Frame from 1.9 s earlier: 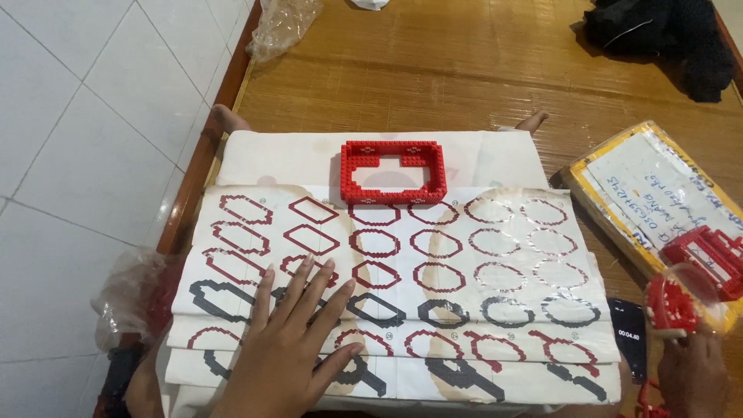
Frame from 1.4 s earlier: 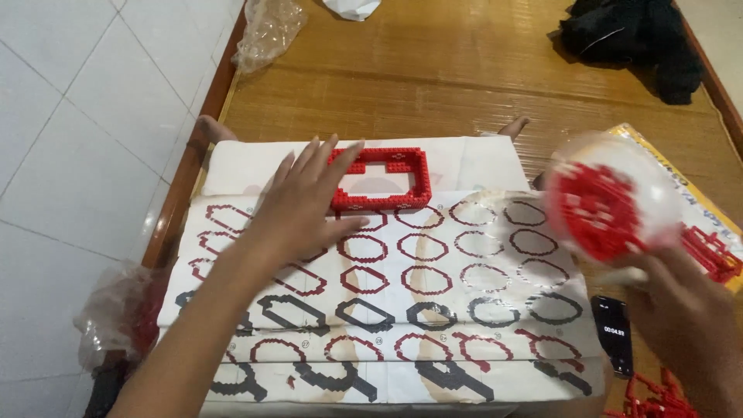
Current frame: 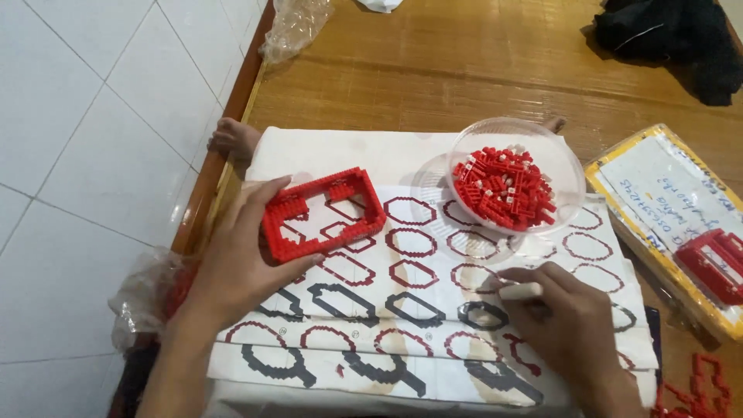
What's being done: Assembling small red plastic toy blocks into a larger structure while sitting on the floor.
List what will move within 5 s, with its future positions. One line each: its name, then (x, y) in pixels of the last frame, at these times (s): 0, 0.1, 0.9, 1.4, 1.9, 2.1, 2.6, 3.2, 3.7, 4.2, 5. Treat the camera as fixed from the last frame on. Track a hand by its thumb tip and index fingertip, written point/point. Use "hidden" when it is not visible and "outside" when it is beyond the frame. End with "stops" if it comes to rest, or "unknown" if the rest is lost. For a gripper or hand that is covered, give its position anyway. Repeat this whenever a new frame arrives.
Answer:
red rectangular block frame: (324, 215) (326, 215) (344, 206) (389, 170) (388, 151) (389, 150) (390, 153) (391, 141) (479, 129) (544, 167) (680, 200)
clear plastic bowl of red and white blocks: (514, 178) (514, 178) (514, 178) (519, 176) (508, 185) (506, 191) (505, 198) (508, 195) (510, 195) (510, 195) (503, 202)
small white plastic mallet: (521, 293) (514, 294) (540, 320) (525, 296) (511, 272) (518, 278) (523, 285) (547, 289) (647, 182) (687, 173) outside
left hand: (321, 262)/(289, 179) (324, 260)/(292, 184) (334, 245)/(314, 162) (372, 211)/(378, 124) (379, 186)/(360, 103) (379, 186)/(360, 105) (381, 189)/(357, 105) (382, 181)/(359, 99) (451, 179)/(428, 60) (512, 220)/(503, 85) (462, 179)/(439, 175)
right hand: (503, 291)/(510, 295) (503, 293)/(501, 285) (503, 296)/(508, 284) (537, 245)/(503, 224) (525, 244)/(495, 239) (550, 267)/(499, 250) (546, 273)/(506, 255) (542, 280)/(512, 249) (578, 172)/(564, 136) (633, 178)/(621, 154) (741, 242)/outside

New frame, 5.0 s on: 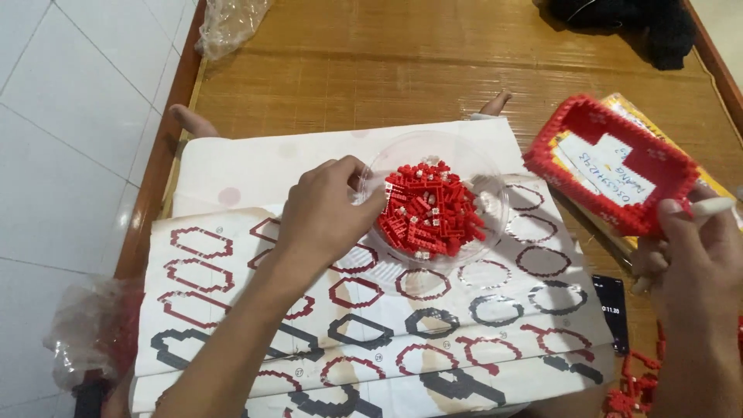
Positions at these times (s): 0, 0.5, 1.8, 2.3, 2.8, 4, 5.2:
red rectangular block frame: (611, 166) (635, 175) hidden hidden hidden hidden hidden
clear plastic bowl of red and white blocks: (437, 200) (363, 187) (306, 174) (385, 171) stops
small white plastic mallet: (711, 208) (720, 210) hidden (478, 162) (504, 162) hidden (479, 196)
left hand: (384, 187)/(365, 183) (303, 168)/(310, 174) (237, 171)/(233, 131) (312, 183)/(303, 144) (304, 279)/(306, 247) (310, 295)/(311, 266) (337, 285)/(333, 250)
right hand: (670, 202)/(677, 183) (676, 212)/(677, 206) unknown

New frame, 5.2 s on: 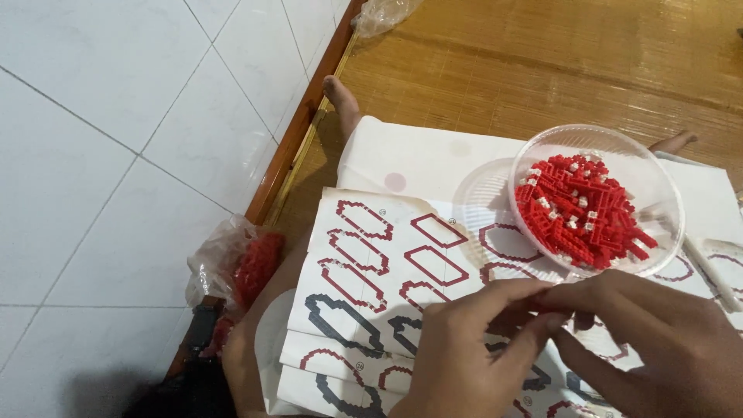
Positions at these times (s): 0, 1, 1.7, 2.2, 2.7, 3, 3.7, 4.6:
small red block assembly: (542, 308) (534, 321) (555, 338) (590, 318) (582, 336) (533, 334) (503, 325) (505, 316)
tiny red block: hidden hidden hidden (510, 305) (503, 237) stops
left hand: (553, 322)/(552, 281) (534, 307)/(523, 304) (547, 339)/(533, 318) (527, 318)/(522, 305) (516, 295)/(514, 277) (528, 323)/(521, 325) (491, 332)/(499, 321) (519, 263)/(520, 248)
right hand: (555, 326)/(535, 297) (532, 336)/(527, 313) (546, 350)/(542, 328) (575, 342)/(575, 319) (577, 344)/(576, 330) (544, 348)/(541, 334) (517, 330)/(518, 324) (509, 327)/(505, 315)

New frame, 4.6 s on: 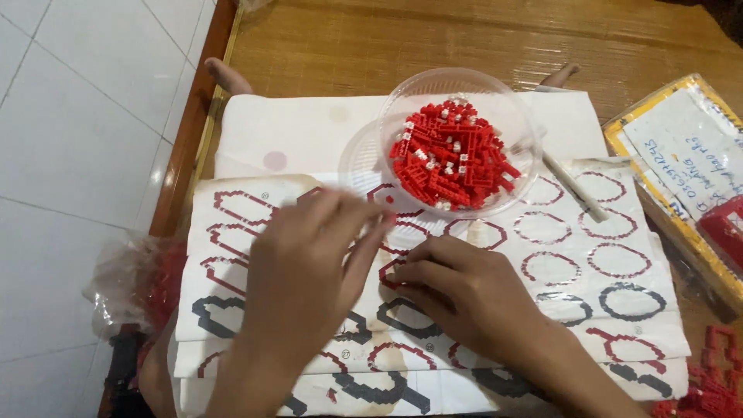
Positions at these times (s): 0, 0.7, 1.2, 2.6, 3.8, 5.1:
left hand: (386, 224)/(385, 209) (381, 119)/(399, 138) (385, 247)/(401, 215) (382, 298)/(377, 274) stops
right hand: (396, 288)/(391, 277) (400, 288)/(399, 278) (402, 291)/(400, 278) (395, 292)/(389, 280) (395, 288)/(388, 277) (585, 188)/(591, 168)

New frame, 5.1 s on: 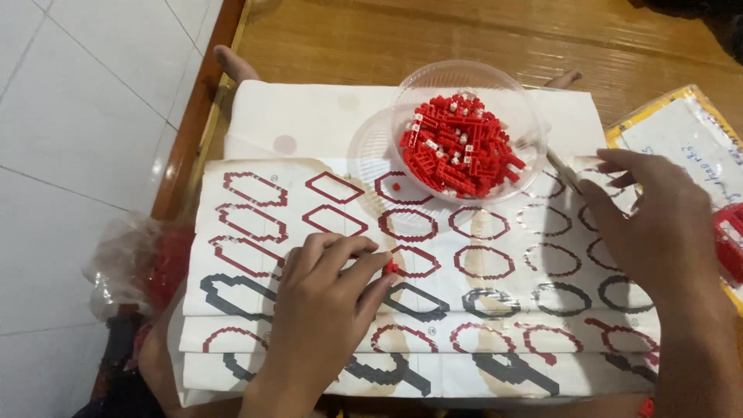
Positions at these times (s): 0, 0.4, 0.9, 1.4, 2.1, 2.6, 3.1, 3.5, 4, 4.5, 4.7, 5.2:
small white plastic mallet: (565, 172) (630, 172) (469, 275) (444, 268) (446, 269) (469, 247) (496, 264) stops
small red block assembly: (391, 267) (414, 269) (426, 268) (413, 265) (414, 265) (392, 256) (381, 265) (380, 262) (385, 241) (380, 244) (383, 244) (389, 250)
left hand: (392, 280)/(390, 257) (415, 279)/(415, 255) (414, 280)/(418, 257) (409, 275)/(409, 257) (409, 274)/(407, 263) (395, 269)/(384, 250) (373, 288)/(366, 256) (387, 268)/(365, 253) (388, 246)/(372, 243) (391, 252)/(383, 229) (386, 257)/(387, 238) (402, 255)/(378, 249)
right hand: (588, 184)/(595, 165) (635, 199)/(628, 183) (518, 312)/(489, 269) (514, 304)/(494, 275) (515, 300)/(494, 273) (487, 263)/(481, 247) (418, 227)/(392, 182) (416, 202)/(395, 203) (464, 147)/(459, 139) (483, 153)/(479, 147) (505, 151)/(496, 145) (451, 152)/(431, 155)

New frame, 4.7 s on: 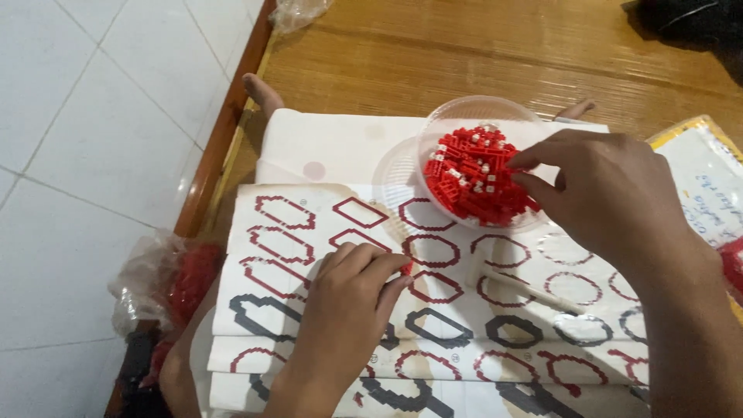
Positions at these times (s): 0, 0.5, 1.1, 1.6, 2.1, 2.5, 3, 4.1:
small red block assembly: (406, 268) (412, 274) (409, 276) (399, 296) (405, 288) (398, 287) (394, 285) (402, 286)
small red block: hidden hidden hidden (424, 285) (436, 297) (417, 289) (414, 292) (409, 291)
left hand: (410, 281)/(411, 262) (424, 279)/(401, 273) (410, 283)/(407, 270) (395, 309)/(395, 286) (399, 295)/(402, 280) (392, 294)/(400, 276) stops
right hand: (526, 180)/(516, 175) (472, 180)/(453, 182) (479, 188)/(462, 181) (437, 297)/(424, 286) (456, 308)/(445, 293) (424, 299)/(422, 287) (423, 298)/(411, 288) (410, 292)/(411, 285)

